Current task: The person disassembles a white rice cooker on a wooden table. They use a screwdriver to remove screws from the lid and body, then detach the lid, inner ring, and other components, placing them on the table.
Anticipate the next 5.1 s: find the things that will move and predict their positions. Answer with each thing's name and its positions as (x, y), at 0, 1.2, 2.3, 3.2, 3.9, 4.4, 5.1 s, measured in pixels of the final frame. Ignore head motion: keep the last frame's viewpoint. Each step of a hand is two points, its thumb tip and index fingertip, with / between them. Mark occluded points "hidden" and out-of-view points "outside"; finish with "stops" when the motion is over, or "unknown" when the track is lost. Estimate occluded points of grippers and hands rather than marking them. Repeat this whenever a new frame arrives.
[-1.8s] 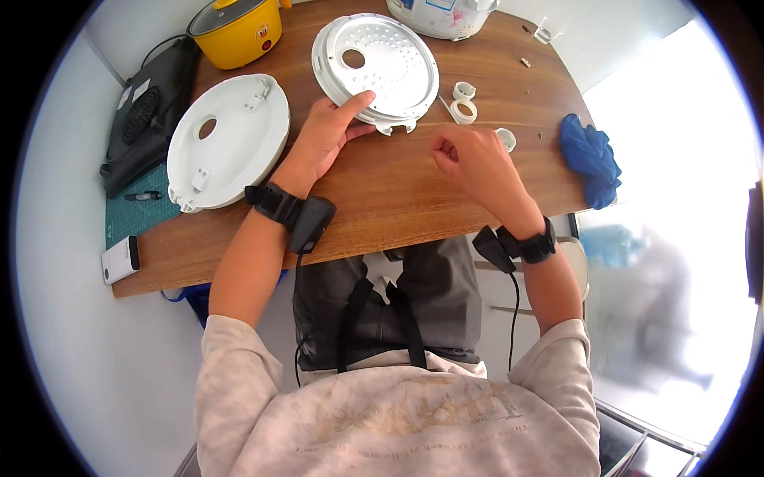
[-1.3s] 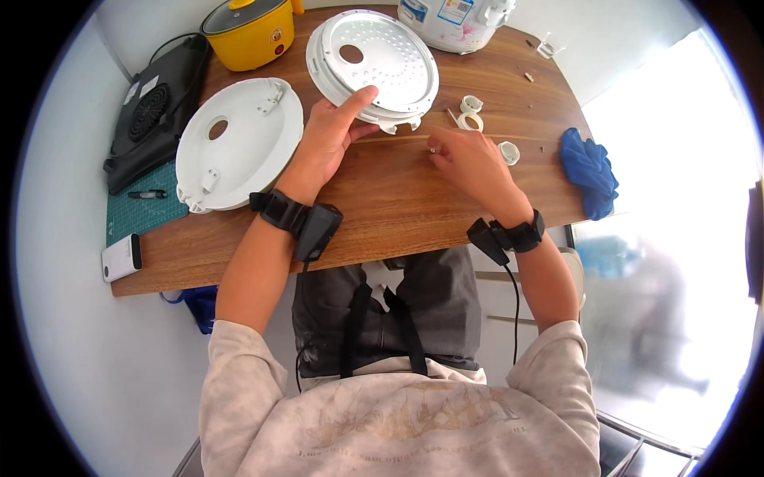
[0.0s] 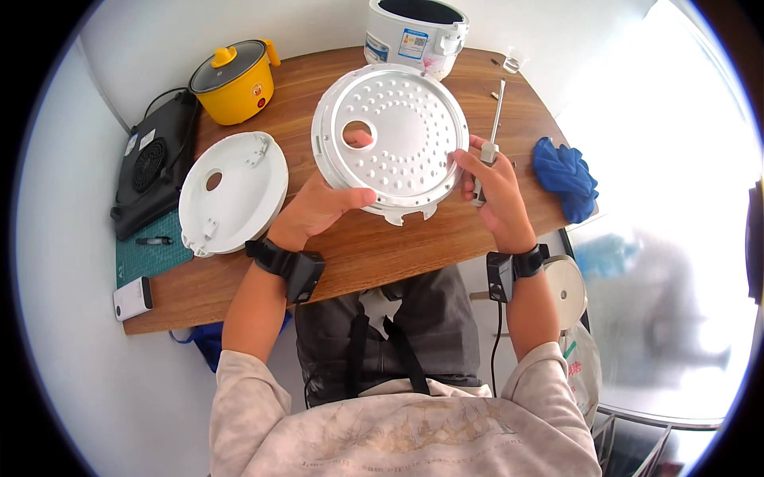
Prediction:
dimpled metal inner lid plate: (390, 137) (393, 257) (395, 252) (395, 255) (396, 258) (396, 258) (381, 252)
white plastic lid ring: (389, 142) (392, 259) (393, 255) (394, 258) (394, 261) (394, 262) (380, 254)
gray-handled screwdriver: (489, 149) (458, 208) (445, 182) (415, 157) (382, 160) (387, 143) (390, 149)
left hand: (372, 195)/(376, 137) (374, 213)/(383, 202) (367, 206)/(380, 194) (369, 206)/(382, 196) (371, 209)/(380, 200) (371, 206)/(374, 200) (358, 214)/(359, 187)
right hand: (457, 151)/(456, 141) (444, 232)/(445, 215) (460, 182)/(473, 168) (418, 142)/(439, 122) (370, 133)/(392, 117) (373, 114)/(392, 101) (377, 123)/(409, 118)

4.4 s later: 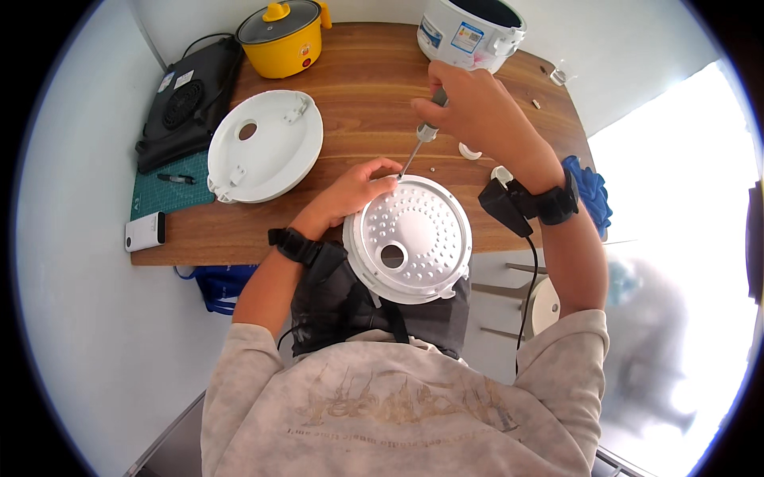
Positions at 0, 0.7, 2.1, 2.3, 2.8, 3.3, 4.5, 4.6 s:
gray-handled screwdriver: (426, 131) (428, 138) (410, 136) (402, 143) (408, 141) (419, 139) (414, 137) (414, 135)
left hand: (397, 183)/(400, 177) (383, 187)/(389, 162) (412, 240)/(408, 193) (412, 239)/(409, 193) unknown
right hand: (420, 102)/(440, 93) (421, 112)/(452, 113) (399, 132)/(403, 113) (393, 148)/(387, 131) (396, 111)/(409, 103) (419, 116)/(441, 110) (401, 117)/(406, 95) (401, 127)/(404, 105)

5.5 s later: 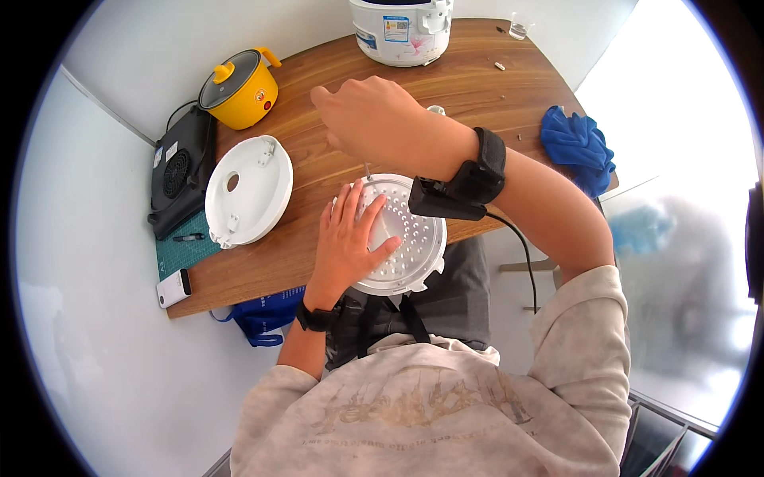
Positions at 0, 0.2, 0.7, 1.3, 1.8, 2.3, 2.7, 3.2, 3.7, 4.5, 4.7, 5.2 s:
dimpled metal inner lid plate: (390, 233) (391, 233) (391, 233) (390, 232) (386, 233) (384, 234) (384, 234) (384, 234) (387, 235) (385, 232) (382, 227) (324, 118)
gray-handled screwdriver: (365, 163) (341, 148) (351, 142) (402, 149) (466, 193) (471, 206) (489, 204) (469, 188) (457, 179) stops
small metal screw: hidden hidden hidden (369, 178) (373, 178) (377, 161) (389, 155) (393, 159) hidden hidden hidden hidden
right hand: (341, 129)/(336, 109) (337, 148)/(328, 128) (345, 140)/(346, 120) (418, 156)/(408, 135) (483, 202)/(487, 177) (482, 210)/(491, 187) (502, 217)/(518, 210) (477, 202)/(493, 195) (467, 193)/(476, 179) (428, 276)/(442, 205) (430, 273)/(444, 202) (429, 258)/(440, 200)

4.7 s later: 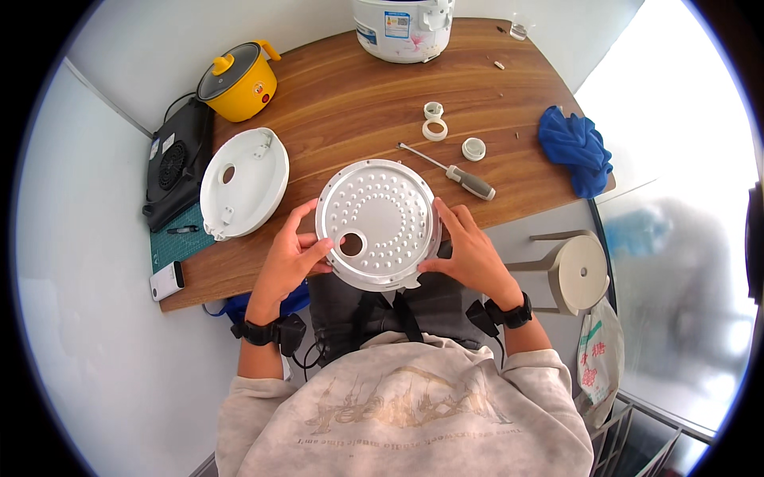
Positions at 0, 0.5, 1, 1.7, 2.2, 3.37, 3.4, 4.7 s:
dimpled metal inner lid plate: (376, 222) (320, 111) (354, 106) (344, 110) stops
white plastic lid ring: (380, 228) (379, 228) (378, 229) (376, 229) (372, 230) (352, 202) (355, 202) (371, 217)
translucent silicone gasket: hidden (379, 228) (378, 229) (377, 229) (373, 230) (353, 202) (355, 202) (370, 216)
left hand: (331, 240)/(321, 208) (272, 153)/(266, 144) (318, 115)/(319, 110) (337, 149)/(335, 134) (375, 282)/(378, 259) (281, 229)/(297, 207) (283, 224)/(299, 204) (322, 232)/(328, 218)
right hand: (423, 269)/(439, 198) (423, 254)/(435, 196) (426, 252)/(434, 201) (424, 250)/(423, 213) (420, 249)/(419, 225) (414, 230)/(419, 200) (414, 229)/(417, 204) (401, 272)/(395, 267)

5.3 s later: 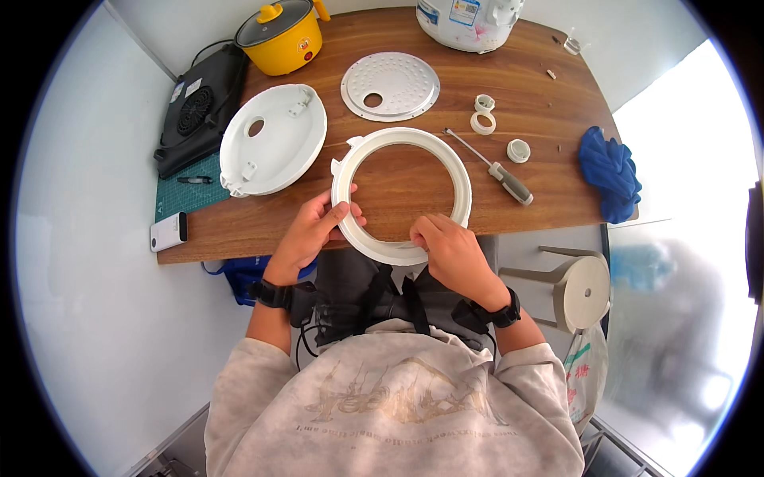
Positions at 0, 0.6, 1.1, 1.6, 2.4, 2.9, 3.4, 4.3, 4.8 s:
white plastic lid ring: (401, 196) (401, 198) (400, 198) (402, 198) (404, 212) (405, 209) (401, 85) (372, 81) (372, 81)
translucent silicone gasket: (402, 194) (402, 190) (427, 177) (436, 82) (370, 93) stops
left hand: (349, 203)/(357, 189) (347, 202)/(355, 190) (346, 201)/(355, 189) (348, 202)/(357, 189) (348, 204)/(361, 195) (335, 191)/(356, 189) (337, 195)/(354, 193) (311, 190)/(325, 180) (256, 175)/(274, 168)
right hand: (429, 245)/(424, 239) (425, 226)/(425, 223) (488, 185)/(483, 187) (495, 25)/(483, 32) (454, 162)/(459, 149) (473, 196)/(469, 172) (454, 86)/(457, 80) (426, 100)/(434, 82) (530, 187)/(537, 156)

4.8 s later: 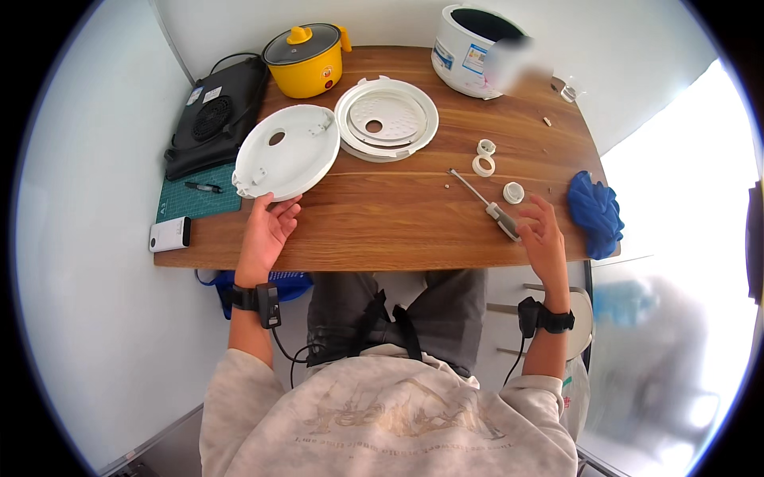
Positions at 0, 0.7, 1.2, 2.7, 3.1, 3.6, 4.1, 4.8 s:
round white steam valve cap: (513, 192) (513, 192) (513, 192) (391, 138) (406, 181) (410, 182) (402, 177) (409, 177)
left hand: (269, 191)/(285, 187) (255, 176)/(270, 176) (266, 183)/(268, 185) (386, 122)/(400, 126) (407, 185)/(409, 157) (409, 191)/(414, 168) (406, 193)/(401, 158) (410, 191)/(410, 163)
right hand: (523, 225)/(531, 197) (525, 241)/(535, 219) (519, 203)/(530, 188) (413, 134)/(422, 125) (459, 129)/(464, 125) (454, 134)/(455, 129) (456, 134)/(457, 130) (521, 67)/(514, 44)

